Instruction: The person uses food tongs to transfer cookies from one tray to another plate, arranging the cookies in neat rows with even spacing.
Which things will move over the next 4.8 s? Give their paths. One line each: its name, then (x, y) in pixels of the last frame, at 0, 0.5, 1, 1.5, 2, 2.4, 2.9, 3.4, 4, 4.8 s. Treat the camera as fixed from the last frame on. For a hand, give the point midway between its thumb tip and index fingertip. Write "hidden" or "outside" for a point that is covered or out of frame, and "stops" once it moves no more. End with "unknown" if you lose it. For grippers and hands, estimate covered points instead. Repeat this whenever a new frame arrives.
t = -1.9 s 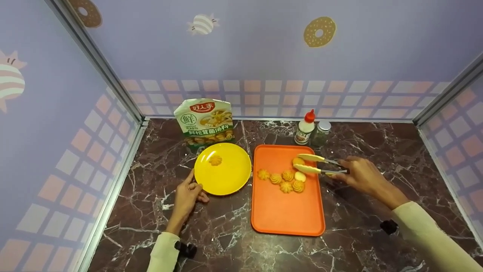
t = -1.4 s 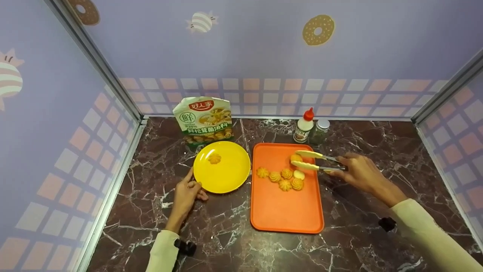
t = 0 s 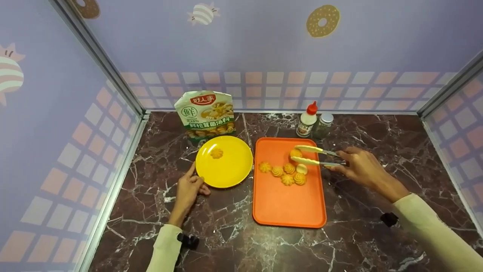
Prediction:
metal tongs with yellow tips: (319, 157) (320, 155) (318, 155) (316, 154) (315, 153) (312, 153) (309, 152) (304, 150) (298, 151) (290, 152)
round golden swirl cookie: (296, 154) (295, 153) (294, 152) (292, 151) (290, 151) (286, 150) (283, 149) (278, 148) (273, 149) (265, 151)
right hand: (331, 160) (331, 158) (330, 157) (327, 156) (325, 155) (322, 154) (319, 152) (313, 151) (308, 151) (300, 153)

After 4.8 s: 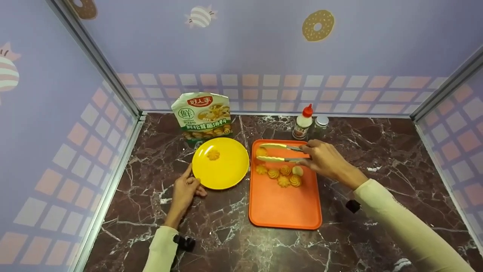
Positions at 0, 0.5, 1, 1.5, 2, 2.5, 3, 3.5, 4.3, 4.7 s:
metal tongs with yellow tips: (286, 153) (280, 153) (272, 152) (265, 153) (258, 153) (254, 154) (250, 155) (248, 156) (249, 154) (252, 154)
round golden swirl cookie: (261, 153) (255, 154) (248, 152) (241, 154) (236, 155) (231, 155) (227, 156) stops
right hand: (296, 155) (290, 154) (282, 153) (275, 153) (269, 154) (263, 155) (258, 155) (255, 155) (257, 156) (262, 157)

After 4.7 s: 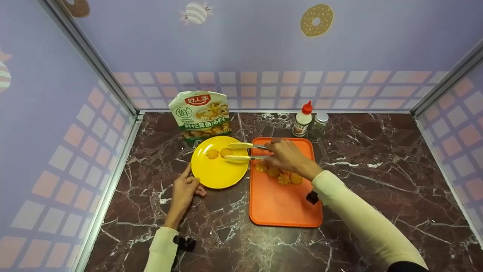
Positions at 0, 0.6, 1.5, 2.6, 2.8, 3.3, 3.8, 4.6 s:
metal tongs with yellow tips: (251, 152) (270, 154) (288, 158) (296, 160) (295, 162) (292, 165) (288, 165) (285, 166)
right hand: (261, 155) (278, 155) (298, 159) (306, 160) (305, 162) (301, 165) (298, 164) (294, 164)

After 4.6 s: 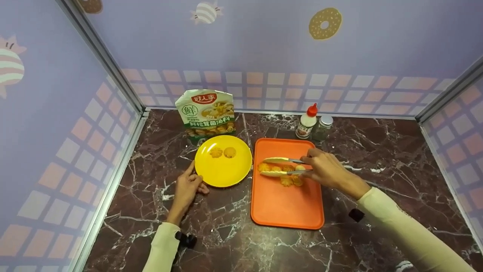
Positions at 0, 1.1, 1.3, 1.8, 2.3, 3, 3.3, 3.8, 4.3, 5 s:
metal tongs with yellow tips: (288, 167) (287, 168) (288, 167) (287, 168) (289, 168) (287, 162) (283, 160) (276, 157) (271, 154) (265, 152)
golden flower-shaped cookie: (263, 167) (263, 168) (263, 168) (263, 168) (263, 166) (261, 160) (257, 159) (250, 157) (246, 155) (244, 153)
right hand: (297, 166) (297, 167) (296, 167) (297, 168) (298, 168) (296, 163) (292, 161) (285, 158) (280, 154) (274, 152)

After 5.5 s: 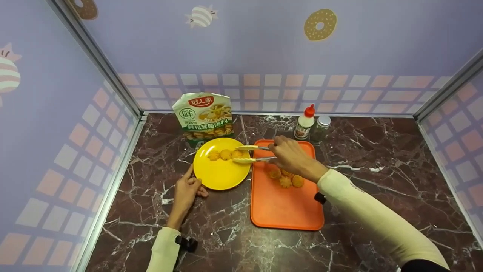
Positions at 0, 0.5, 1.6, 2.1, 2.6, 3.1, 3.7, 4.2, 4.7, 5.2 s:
metal tongs with yellow tips: (257, 154) (255, 155) (267, 155) (276, 160) (284, 163) (290, 165) (297, 169) (303, 171) (305, 172) (309, 175)
right hand: (265, 155) (264, 155) (276, 156) (286, 160) (295, 164) (300, 166) (307, 170) (313, 172) (314, 173) (318, 175)

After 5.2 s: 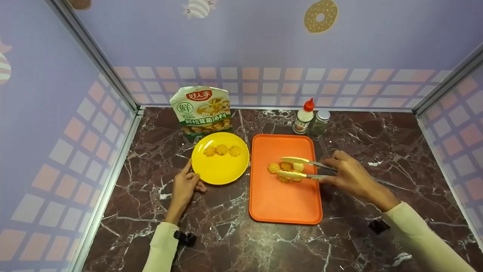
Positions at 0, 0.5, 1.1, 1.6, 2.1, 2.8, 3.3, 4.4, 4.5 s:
metal tongs with yellow tips: (308, 169) (316, 175) (320, 178) (322, 184) (322, 181) (325, 185) (324, 183) (316, 165) (316, 165)
round golden swirl cookie: (296, 176) (296, 176) (296, 176) (296, 176) (296, 176) (296, 176) (297, 178) (290, 159) (288, 158)
right hand: (316, 169) (326, 176) (330, 180) (332, 185) (332, 182) (335, 186) (335, 184) (327, 169) (326, 168)

